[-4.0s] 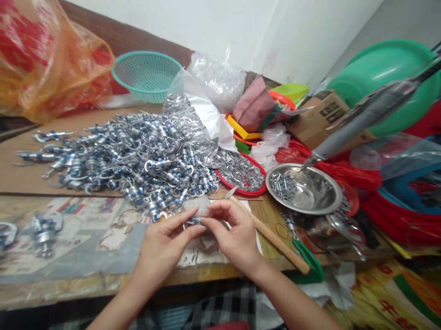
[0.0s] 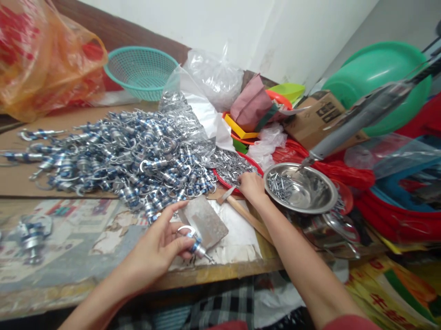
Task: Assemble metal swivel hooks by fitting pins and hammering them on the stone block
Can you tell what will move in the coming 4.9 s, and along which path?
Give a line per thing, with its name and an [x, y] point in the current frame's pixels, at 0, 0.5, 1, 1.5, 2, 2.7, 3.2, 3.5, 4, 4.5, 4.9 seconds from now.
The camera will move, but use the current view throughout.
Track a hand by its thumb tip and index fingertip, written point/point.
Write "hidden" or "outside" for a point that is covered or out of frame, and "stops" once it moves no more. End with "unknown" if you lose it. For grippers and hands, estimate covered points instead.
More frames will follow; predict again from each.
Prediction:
wooden-handled hammer: [251, 220] [251, 220] [251, 220] [251, 220] [253, 213] [241, 229] [252, 229] stops
silver and blue swivel hook: [196, 246] [194, 244] [190, 241] [192, 242] [196, 244] [194, 244] [203, 237] [203, 237] [198, 235] [200, 237] [201, 239]
left hand: [197, 232]/[189, 205] [195, 234]/[183, 200] [194, 235]/[185, 201] [195, 233]/[186, 203] [194, 235]/[186, 203] [194, 234]/[188, 205] [196, 232]/[198, 234] [195, 235]/[201, 232] [196, 235]/[198, 213] [195, 236]/[196, 238] [195, 237]/[198, 245]
right hand: [241, 184]/[237, 183] [218, 203]/[212, 204] [203, 250]/[192, 236] [206, 248]/[195, 238] [248, 221]/[246, 212] [244, 237]/[233, 217] [244, 183]/[243, 181] [241, 181]/[241, 175] [204, 229]/[194, 233] [207, 252]/[200, 239] [216, 247]/[200, 249]

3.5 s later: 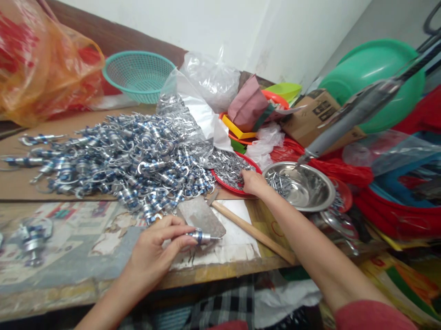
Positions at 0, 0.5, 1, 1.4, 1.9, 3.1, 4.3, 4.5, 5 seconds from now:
wooden-handled hammer: [249, 229] [249, 229] [249, 229] [249, 229] [249, 229] [249, 229] [249, 229] [226, 209] [242, 224]
silver and blue swivel hook: [201, 237] [196, 235] [198, 237] [198, 239] [196, 248] [202, 234] stops
left hand: [194, 235]/[200, 232] [195, 235]/[197, 213] [193, 236]/[195, 238] [193, 237]/[196, 245] [194, 246]/[199, 239] [201, 222]/[192, 211] [198, 231]/[184, 218] stops
right hand: [240, 182]/[241, 176] [202, 229]/[192, 233] [205, 252]/[198, 239] [213, 247]/[197, 249] [207, 252]/[193, 252] [244, 182]/[237, 179] [190, 223]/[184, 223] [223, 207]/[218, 204] [243, 232]/[232, 209]

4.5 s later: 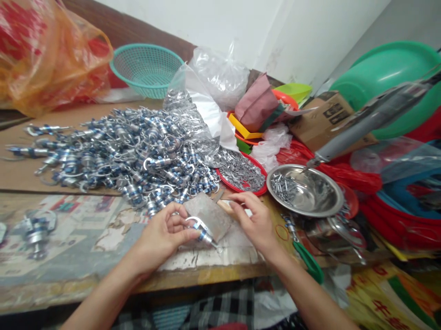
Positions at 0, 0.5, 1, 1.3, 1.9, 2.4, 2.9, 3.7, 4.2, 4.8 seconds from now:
wooden-handled hammer: [232, 210] [251, 227] [248, 232] [251, 233] [262, 243] stops
left hand: [202, 231]/[187, 218] [202, 230]/[186, 218] [203, 232]/[191, 215] [200, 232]/[200, 229] [201, 232]/[205, 230] [202, 233]/[203, 218] [202, 239]/[211, 238] [209, 247]/[208, 231] [213, 243]/[198, 216] [208, 241]/[192, 219]
right hand: [228, 208]/[223, 204] [249, 234]/[239, 211] [247, 240]/[237, 216] [244, 212]/[238, 207] [244, 182]/[240, 179] [228, 198]/[222, 196] [215, 243]/[209, 235] [217, 254]/[208, 248] [216, 199]/[215, 192] [215, 223]/[209, 228]

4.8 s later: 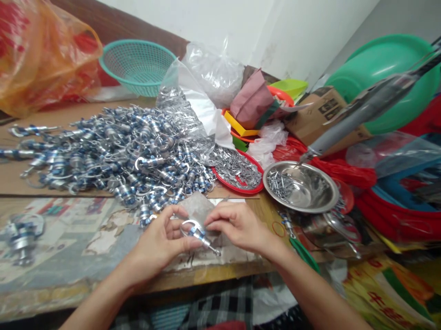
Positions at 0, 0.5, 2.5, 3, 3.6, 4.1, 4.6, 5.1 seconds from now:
silver and blue swivel hook: [198, 235] [199, 235] [4, 229] stops
silver and blue swivel hook: hidden hidden hidden [66, 192] [190, 219] [199, 220] [196, 218] [202, 229]
right hand: [210, 222]/[204, 227] [211, 212]/[205, 209] [238, 183]/[235, 177] [235, 175]/[233, 178] [226, 198]/[222, 198] [210, 214]/[202, 216] [204, 216]/[199, 216] [212, 237]/[202, 232]

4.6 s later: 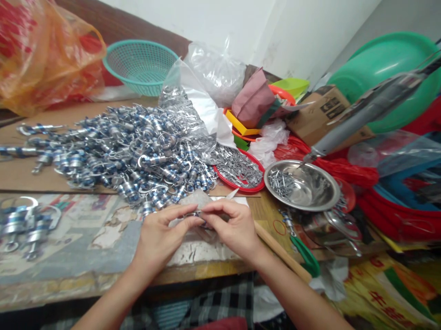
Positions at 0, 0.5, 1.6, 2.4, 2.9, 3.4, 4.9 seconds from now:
wooden-handled hammer: [266, 237] [266, 237] [266, 237] [266, 237] [266, 237] [266, 237] [250, 228]
silver and blue swivel hook: [198, 214] [203, 225] [202, 228] stops
left hand: [197, 217]/[198, 208] [197, 222]/[197, 219] [205, 230]/[195, 203] [203, 230]/[191, 201] [203, 231]/[192, 201] [204, 232]/[192, 203] [205, 231]/[199, 213]
right hand: [205, 213]/[200, 212] [213, 233]/[203, 228] [206, 235]/[202, 230] [231, 186]/[228, 183] [204, 219]/[200, 223] [207, 221]/[203, 222] [249, 232]/[241, 213]

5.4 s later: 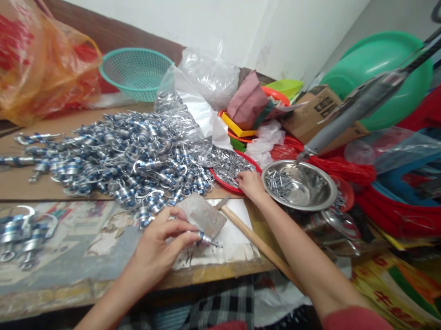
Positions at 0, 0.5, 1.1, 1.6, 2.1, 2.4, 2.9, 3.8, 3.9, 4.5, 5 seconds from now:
wooden-handled hammer: [256, 240] [256, 240] [256, 240] [256, 240] [256, 240] [256, 240] [247, 236] [230, 227] [235, 240] [243, 212] [254, 232]
left hand: [198, 233]/[201, 234] [198, 236]/[199, 220] [193, 232]/[197, 237] [197, 240]/[199, 230] [198, 230]/[189, 207] [196, 231]/[186, 204] [197, 233]/[186, 202] [197, 231]/[184, 201] [197, 231]/[183, 200] [198, 232]/[192, 211] [195, 235]/[197, 237]
right hand: [239, 180]/[236, 180] [221, 194]/[217, 191] [203, 248]/[199, 233] [208, 247]/[195, 245] [240, 182]/[235, 180] [235, 179]/[230, 178] [190, 227]/[183, 228] [242, 244]/[225, 218] [239, 247]/[218, 221] [234, 219]/[228, 200] [242, 180]/[236, 178]

